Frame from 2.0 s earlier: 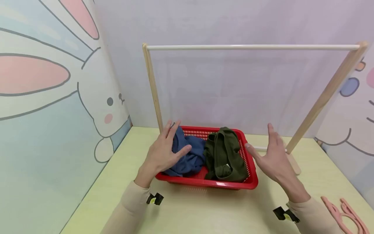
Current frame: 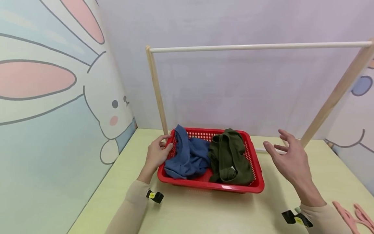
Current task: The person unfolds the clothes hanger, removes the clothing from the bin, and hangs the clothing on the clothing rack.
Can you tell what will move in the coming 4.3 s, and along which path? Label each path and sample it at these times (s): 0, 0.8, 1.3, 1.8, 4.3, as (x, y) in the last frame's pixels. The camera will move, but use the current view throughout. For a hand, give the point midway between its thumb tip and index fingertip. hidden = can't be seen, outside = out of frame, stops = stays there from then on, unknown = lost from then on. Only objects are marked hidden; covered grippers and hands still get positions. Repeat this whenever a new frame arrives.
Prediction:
right hand: (275, 138) (325, 137) (353, 154) (369, 171) unknown

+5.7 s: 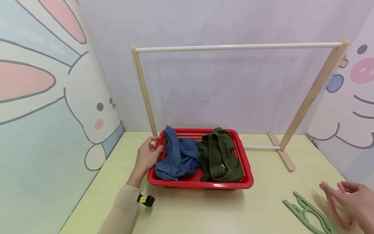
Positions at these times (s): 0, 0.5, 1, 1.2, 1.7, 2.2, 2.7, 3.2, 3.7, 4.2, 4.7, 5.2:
pink folding clothes hanger: (339, 205) (336, 197) (332, 182) (327, 172) (307, 146) (279, 129) (265, 129) (262, 129) (261, 129) (260, 129) (251, 129) (241, 131)
left hand: (160, 143) (159, 143) (159, 142) (159, 142) (160, 142) (159, 142) (159, 142) (160, 142) (159, 141) (159, 137) (193, 132) (205, 139)
right hand: (342, 190) (341, 181) (340, 169) (337, 160) (314, 135) (286, 116) (271, 115) (268, 116) (267, 116) (265, 116) (256, 116) (244, 120)

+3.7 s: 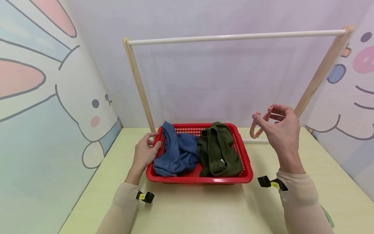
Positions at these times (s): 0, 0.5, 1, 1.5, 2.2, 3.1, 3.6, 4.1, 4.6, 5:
pink folding clothes hanger: (261, 124) (259, 123) (251, 124) (240, 126) (224, 129) (214, 137) (218, 140) (215, 141) (210, 145) (208, 144)
left hand: (158, 138) (157, 134) (191, 128) (204, 135) (218, 142) (207, 136) (210, 139) (205, 131) (204, 131) (195, 128)
right hand: (267, 110) (265, 110) (255, 111) (243, 115) (223, 124) (227, 125) (226, 130) (224, 132) (218, 135) (224, 131)

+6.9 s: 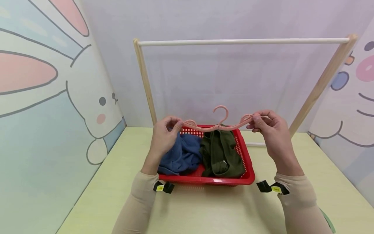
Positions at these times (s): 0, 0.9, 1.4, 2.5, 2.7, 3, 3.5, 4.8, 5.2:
pink folding clothes hanger: (217, 127) (212, 133) (212, 137) (213, 130) (213, 130) (214, 129) (213, 126) (208, 123) (208, 125)
left hand: (183, 122) (196, 139) (195, 142) (196, 137) (196, 137) (196, 138) (199, 140) (199, 135) (199, 136)
right hand: (255, 117) (247, 121) (239, 128) (233, 139) (235, 140) (235, 139) (234, 136) (231, 132) (234, 133)

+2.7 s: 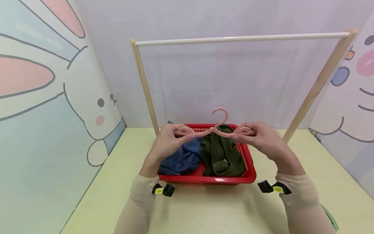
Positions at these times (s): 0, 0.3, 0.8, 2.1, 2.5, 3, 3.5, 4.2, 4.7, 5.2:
pink folding clothes hanger: (213, 129) (213, 128) (213, 125) (207, 123) (208, 124) (208, 123) (205, 122) (195, 118) (198, 123) (199, 122)
left hand: (196, 137) (196, 138) (198, 140) (198, 135) (199, 135) (198, 134) (194, 133) (185, 129) (186, 134) (188, 133)
right hand: (235, 139) (236, 138) (234, 135) (231, 131) (234, 132) (238, 127) (244, 125) (249, 127) (252, 124) (248, 127)

